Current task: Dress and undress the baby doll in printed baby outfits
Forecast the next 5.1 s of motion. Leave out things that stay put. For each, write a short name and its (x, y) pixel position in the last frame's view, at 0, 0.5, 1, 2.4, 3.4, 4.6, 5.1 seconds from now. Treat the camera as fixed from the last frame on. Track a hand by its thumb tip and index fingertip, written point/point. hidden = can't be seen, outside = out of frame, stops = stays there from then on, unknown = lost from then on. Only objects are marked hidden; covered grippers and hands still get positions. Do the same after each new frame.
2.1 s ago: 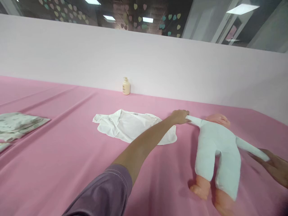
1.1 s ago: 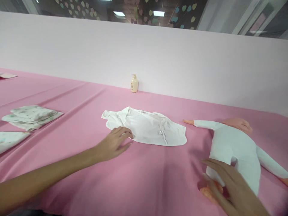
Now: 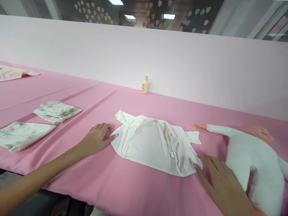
white printed baby shirt: (152, 145) (153, 144) (154, 142) (155, 140) (155, 136) (154, 139) (152, 139)
left hand: (116, 134)/(112, 131) (122, 130)/(115, 133) (145, 151)/(144, 147) (130, 116)/(132, 113) (145, 153)/(144, 146) (132, 147)/(132, 146) outside
right hand: (197, 165)/(198, 159) (190, 156)/(205, 166) (168, 154)/(168, 157) (181, 129)/(181, 123) (161, 162)/(157, 155) (166, 163)/(162, 164) outside

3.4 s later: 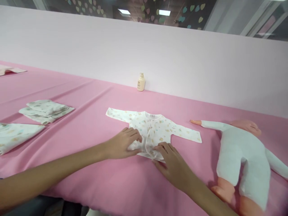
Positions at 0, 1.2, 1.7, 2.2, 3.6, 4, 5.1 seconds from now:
left hand: (141, 150)/(140, 143) (128, 144)/(127, 144) outside (45, 198)/(43, 205) unknown
right hand: (157, 158)/(153, 152) (162, 159)/(158, 160) outside outside outside outside (157, 122)/(154, 116)

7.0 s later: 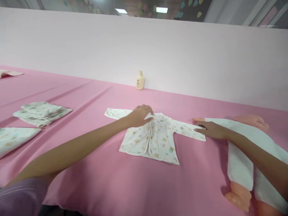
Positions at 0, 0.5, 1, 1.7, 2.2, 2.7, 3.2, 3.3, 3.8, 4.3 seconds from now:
left hand: (152, 117)/(152, 114) (167, 126)/(166, 118) (167, 126)/(167, 117) (178, 131)/(176, 124) (171, 121)/(172, 115) (146, 112)/(143, 112) (141, 113)/(140, 111) (142, 112)/(140, 111) (121, 114)/(122, 109) (115, 113)/(116, 107)
right hand: (194, 128)/(196, 126) (186, 133)/(183, 124) (195, 134)/(193, 128) (203, 130)/(204, 131) (178, 112)/(175, 108) (148, 121)/(148, 117) (158, 131)/(152, 125) (159, 131)/(153, 125) (146, 127)/(141, 118) (136, 117)/(137, 108)

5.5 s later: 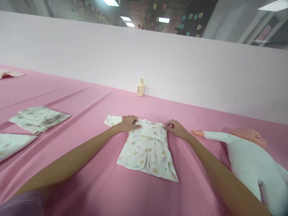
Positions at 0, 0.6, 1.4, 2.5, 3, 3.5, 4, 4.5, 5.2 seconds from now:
left hand: (142, 125)/(136, 124) (142, 122)/(136, 123) (118, 117)/(113, 116) (142, 124)/(143, 120) (143, 127)/(146, 124) (147, 132)/(147, 123) (146, 139)/(147, 133) (143, 128)/(146, 123) (141, 129)/(144, 122)
right hand: (163, 125)/(166, 127) (163, 124)/(164, 122) (143, 133)/(141, 122) (157, 127)/(163, 129) (155, 128)/(162, 128) (142, 116)/(148, 117) (155, 125)/(159, 125) (163, 133)/(165, 127) (158, 138)/(158, 126)

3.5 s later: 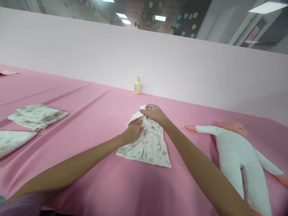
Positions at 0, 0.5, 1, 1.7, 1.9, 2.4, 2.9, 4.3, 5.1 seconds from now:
white printed baby shirt: (147, 139) (146, 139) (146, 140) (145, 140) (146, 139) (145, 140) (146, 139) (147, 128) (147, 130)
left hand: (144, 127)/(144, 119) (143, 133)/(144, 128) (140, 123)/(142, 119) (138, 124)/(141, 117) (133, 137)/(138, 131) (115, 152)/(124, 154) (115, 149)/(125, 154) (133, 115)/(132, 116) (144, 126)/(143, 120)
right hand: (139, 111)/(145, 112) (151, 120)/(155, 120) (159, 128)/(160, 122) (154, 132)/(154, 122) (157, 147)/(153, 135) (178, 166)/(161, 159) (174, 165)/(164, 160) (166, 124)/(166, 125) (156, 127)/(159, 124)

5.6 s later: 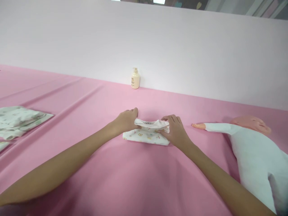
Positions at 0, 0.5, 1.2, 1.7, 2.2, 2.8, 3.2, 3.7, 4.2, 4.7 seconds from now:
white printed baby shirt: (148, 132) (148, 133) (150, 134) (146, 150) (144, 154) (149, 131) stops
left hand: (140, 126)/(137, 118) (139, 128)/(146, 127) (145, 127)/(146, 126) (136, 175)/(144, 175) (120, 183)/(127, 183) (136, 112)/(139, 113) (144, 136)/(147, 123) (155, 144)/(159, 131) (152, 137)/(158, 132) (149, 125)/(153, 126)
right hand: (158, 129)/(162, 121) (158, 128)/(163, 126) (162, 127)/(164, 125) (174, 177)/(158, 172) (176, 181)/(157, 179) (165, 122)/(162, 125) (155, 138)/(152, 125) (163, 136)/(172, 144) (159, 139)/(169, 137) (156, 131)/(161, 124)

